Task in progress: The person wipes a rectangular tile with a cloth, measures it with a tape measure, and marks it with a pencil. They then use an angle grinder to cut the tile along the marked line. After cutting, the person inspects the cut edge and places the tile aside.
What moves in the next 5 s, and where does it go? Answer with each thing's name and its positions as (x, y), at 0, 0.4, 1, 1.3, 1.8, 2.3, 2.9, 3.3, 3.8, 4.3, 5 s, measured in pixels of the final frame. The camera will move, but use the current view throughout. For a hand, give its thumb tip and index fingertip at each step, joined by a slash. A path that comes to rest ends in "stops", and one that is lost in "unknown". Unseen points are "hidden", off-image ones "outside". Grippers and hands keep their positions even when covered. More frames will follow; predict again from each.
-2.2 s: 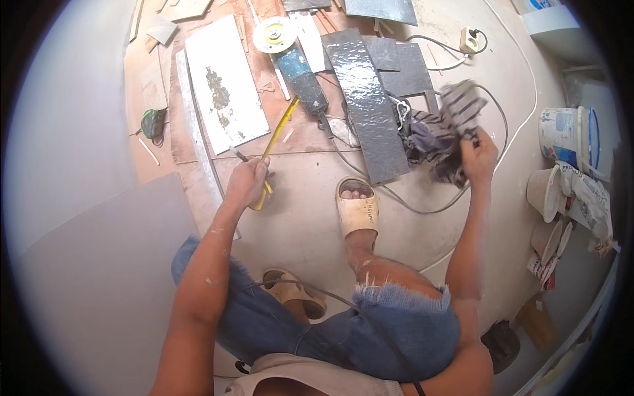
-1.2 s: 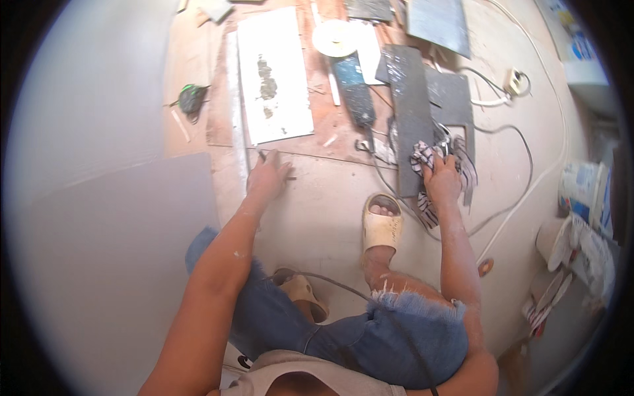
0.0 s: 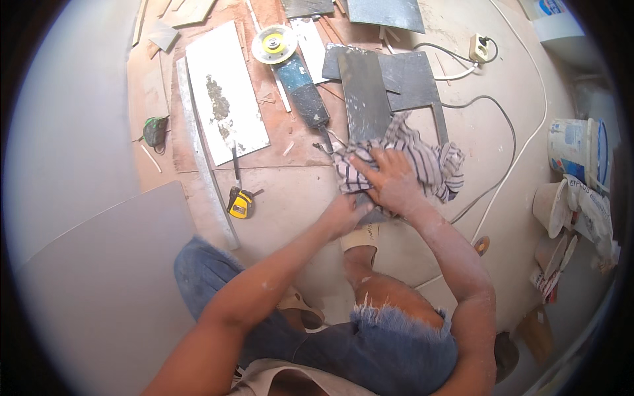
long dark gray tile: (368, 124) (359, 142) (353, 140) (355, 138) (349, 138) (351, 140) (355, 141) (384, 133) (389, 122) stops
striped cloth: (406, 165) (393, 93) (385, 95) (399, 102) (401, 126) (378, 174) (390, 190) (454, 166) (419, 152) (440, 148) (439, 156)
black and white marker pen: (235, 158) (235, 158) (235, 158) (235, 158) (235, 158) (235, 158) (235, 158) (235, 158) (235, 158) (235, 158) (304, 179)
left hand: (373, 204)/(370, 203) (347, 216)/(345, 215) (342, 207)/(341, 211) (335, 203)/(335, 207) (318, 192)/(324, 205) (282, 182)/(326, 187) (322, 181)/(332, 207) (370, 178)/(361, 188) (331, 202)/(326, 201) (258, 209)/(230, 195) (285, 194)/(282, 185)
right hand: (368, 182)/(354, 158) (357, 68)/(357, 56) (349, 80)/(350, 73) (368, 80)/(371, 73) (347, 104)/(363, 101) (327, 224)/(348, 216) (351, 220)/(365, 202) (459, 157)/(471, 153) (389, 168)/(390, 154) (433, 124)/(442, 121) (296, 194)/(298, 193)

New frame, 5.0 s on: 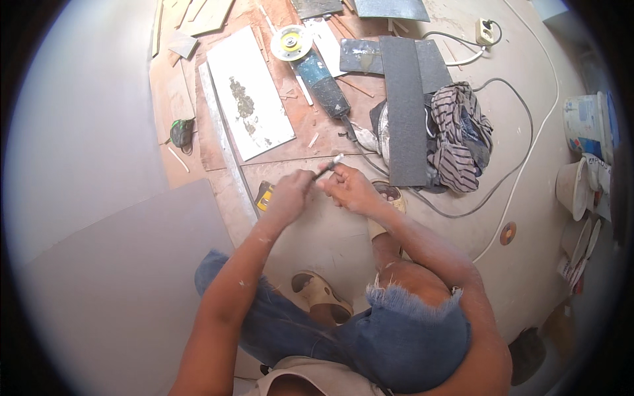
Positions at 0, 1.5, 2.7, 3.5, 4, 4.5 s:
yellow tape measure: (266, 196) hidden (364, 207) (333, 192) stops
black and white marker pen: (328, 167) (364, 192) (440, 182) (453, 162) (431, 163) (419, 171)
left hand: (311, 185)/(308, 176) (285, 210)/(261, 185) (367, 226)/(363, 195) (355, 185)/(340, 186) stops
right hand: (322, 182)/(324, 182) (366, 199)/(372, 199) (418, 189)/(419, 192) (446, 153)/(430, 163) (405, 161)/(403, 160) (400, 176)/(401, 178)

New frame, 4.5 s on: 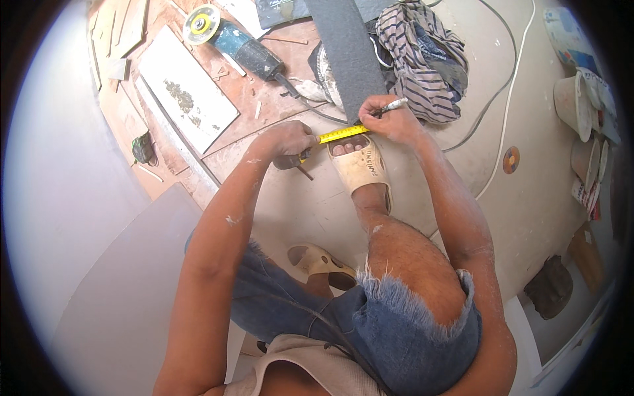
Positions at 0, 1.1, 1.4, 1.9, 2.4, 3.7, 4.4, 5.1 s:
long dark gray tile: (348, 49) (348, 49) (348, 49) (348, 49) (348, 49) (348, 49) (360, 47) (281, 169)
yellow tape measure: (290, 158) (289, 151) (264, 29) (255, 12) (256, 13) (257, 15) hidden hidden
black and white marker pen: (382, 110) (421, 85) (465, 34) outside outside outside (385, 47) (327, 132)
left hand: (319, 143)/(305, 149) (320, 129)/(307, 136) (291, 18)/(278, 33) (264, 6)/(256, 14) (265, 10)/(261, 12) (269, 13)/(263, 16) (300, 166)/(281, 157) (287, 156)/(277, 147)
right hand: (364, 120)/(366, 121) (391, 74)/(387, 75) (436, 15)/(428, 12) outside outside outside (379, 64)/(392, 62) (334, 144)/(322, 129)

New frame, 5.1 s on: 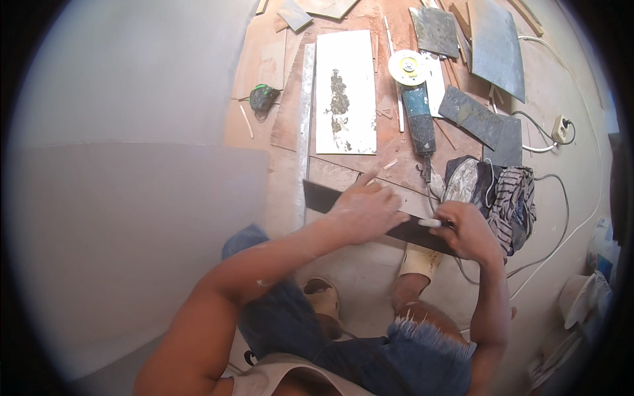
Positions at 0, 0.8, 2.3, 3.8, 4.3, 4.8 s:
long dark gray tile: (386, 222) (352, 109) stops
black and white marker pen: (439, 224) (413, 228) (361, 220) (374, 212) stops
metal straightedge: (303, 139) (303, 139) (352, 125) (361, 128) stops
left hand: (400, 217)/(393, 204) (333, 105)/(338, 117) (361, 133)/(340, 132) (356, 141)/(352, 105) stops
right hand: (437, 234)/(437, 219) (410, 231)/(412, 224) (352, 227)/(358, 222) (363, 221)/(371, 224) stops

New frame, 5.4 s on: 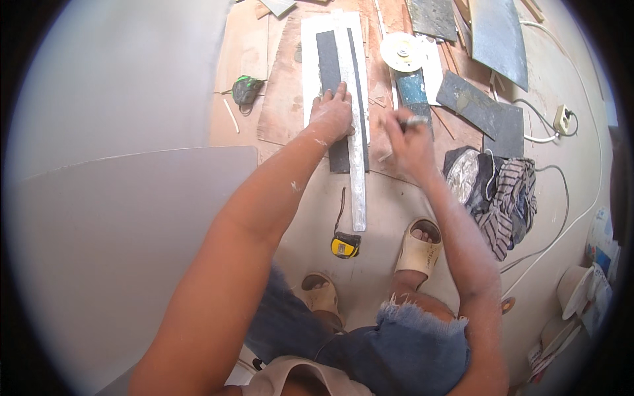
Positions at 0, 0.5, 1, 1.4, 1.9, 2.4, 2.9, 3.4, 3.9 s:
black and white marker pen: (406, 121) (361, 30) (362, 32) (367, 52) (377, 140) (377, 201) (356, 36) (368, 68) (379, 194)
right hand: (384, 118)/(384, 127) (357, 27)/(359, 26) (356, 34)/(358, 32) (363, 55)/(364, 54) (375, 141)/(374, 133) (375, 205)/(374, 196) (352, 38)/(355, 32) (364, 74)/(364, 68) (378, 200)/(378, 191)

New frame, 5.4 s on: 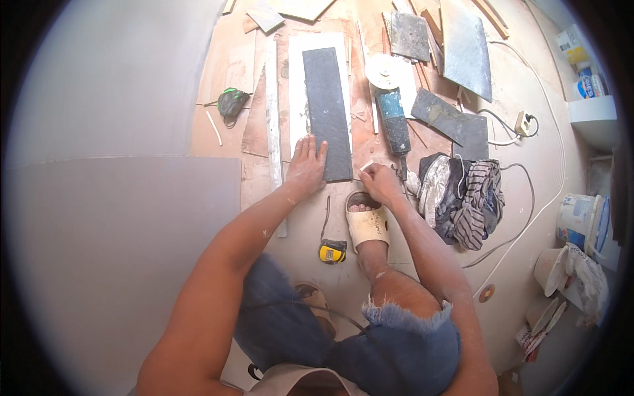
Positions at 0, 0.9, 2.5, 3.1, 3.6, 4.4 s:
long dark gray tile: (328, 113) (337, 75) stops
blue angle grinder: (390, 107) (390, 107) (339, 76) (336, 54) (324, 31) (330, 28)
left hand: (322, 183)/(322, 141) (322, 133)/(326, 101) (330, 130)/(333, 109) (326, 130)/(320, 94) (322, 138)/(328, 105) (325, 121)/(330, 105)
right hand: (361, 174)/(366, 174) (373, 136)/(385, 126) (326, 96)/(341, 94) (323, 72)/(342, 69) (311, 45)/(329, 44) (316, 42)/(329, 43)

